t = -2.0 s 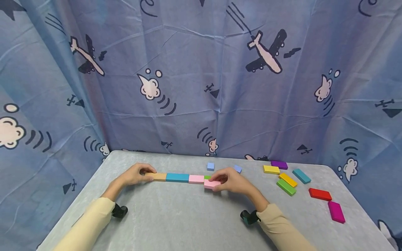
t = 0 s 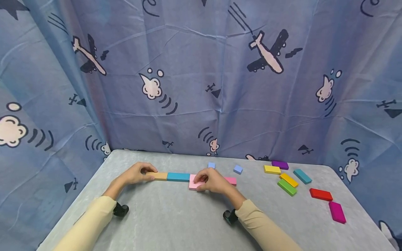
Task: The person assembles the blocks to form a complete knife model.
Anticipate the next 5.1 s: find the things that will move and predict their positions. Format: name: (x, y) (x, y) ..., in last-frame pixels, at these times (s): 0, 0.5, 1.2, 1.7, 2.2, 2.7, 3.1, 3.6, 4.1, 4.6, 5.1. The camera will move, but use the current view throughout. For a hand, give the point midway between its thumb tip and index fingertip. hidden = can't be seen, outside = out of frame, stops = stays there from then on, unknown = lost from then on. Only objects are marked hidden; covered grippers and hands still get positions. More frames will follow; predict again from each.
green rectangular block: (287, 188) (287, 188) (287, 188) (287, 188) (288, 188) (287, 187) (286, 188) (276, 184) (264, 179) (245, 178) (221, 180)
right hand: (202, 186) (205, 183) (255, 181) (288, 183) (294, 187) (295, 189) (294, 188) (284, 183) (272, 178) (252, 177) (230, 178)

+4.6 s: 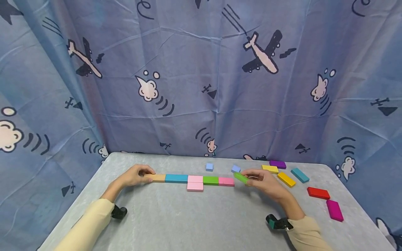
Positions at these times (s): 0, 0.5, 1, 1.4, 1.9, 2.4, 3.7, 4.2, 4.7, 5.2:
green rectangular block: (242, 178) (219, 181) (202, 179) (189, 183) (183, 184) (181, 184) stops
right hand: (249, 177) (228, 178) (211, 180) (199, 182) (193, 183) (190, 183) (187, 184) (187, 184) (189, 182) (213, 181)

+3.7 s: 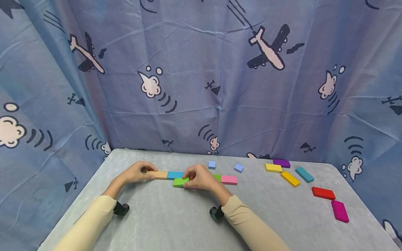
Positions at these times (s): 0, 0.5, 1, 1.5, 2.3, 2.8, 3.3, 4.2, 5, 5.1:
right hand: (190, 182) (190, 182) (192, 180) (216, 179) (262, 188) (291, 191) (311, 191) (338, 199) (337, 206) (337, 204)

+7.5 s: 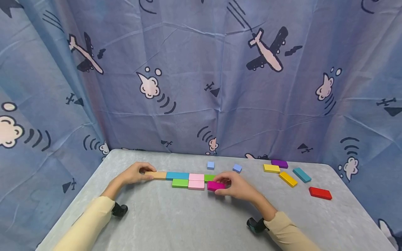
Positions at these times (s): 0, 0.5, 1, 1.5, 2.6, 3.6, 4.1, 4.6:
magenta rectangular block: (217, 186) (190, 189) (181, 190) stops
right hand: (220, 188) (195, 189) (186, 191) (185, 191) (191, 190) (191, 190) (203, 184) (255, 183)

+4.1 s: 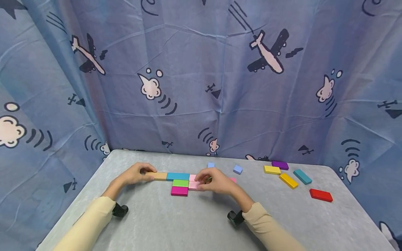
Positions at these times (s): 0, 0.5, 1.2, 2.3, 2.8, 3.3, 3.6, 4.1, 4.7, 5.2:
red rectangular block: (321, 195) (321, 195) (321, 195) (320, 194) (301, 190) (273, 186) (252, 187) (224, 187) (205, 191) (197, 192)
right hand: (203, 185) (255, 185) (320, 189) (321, 193) (303, 188) (275, 185) (255, 186) (227, 187) (207, 191) (200, 193)

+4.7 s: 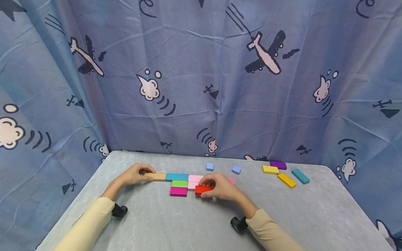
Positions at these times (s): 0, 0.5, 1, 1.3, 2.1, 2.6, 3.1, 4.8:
red rectangular block: (204, 190) (196, 191) stops
right hand: (206, 191) (199, 192) (199, 193) (203, 193) (204, 193) (204, 193) (204, 193) (278, 177)

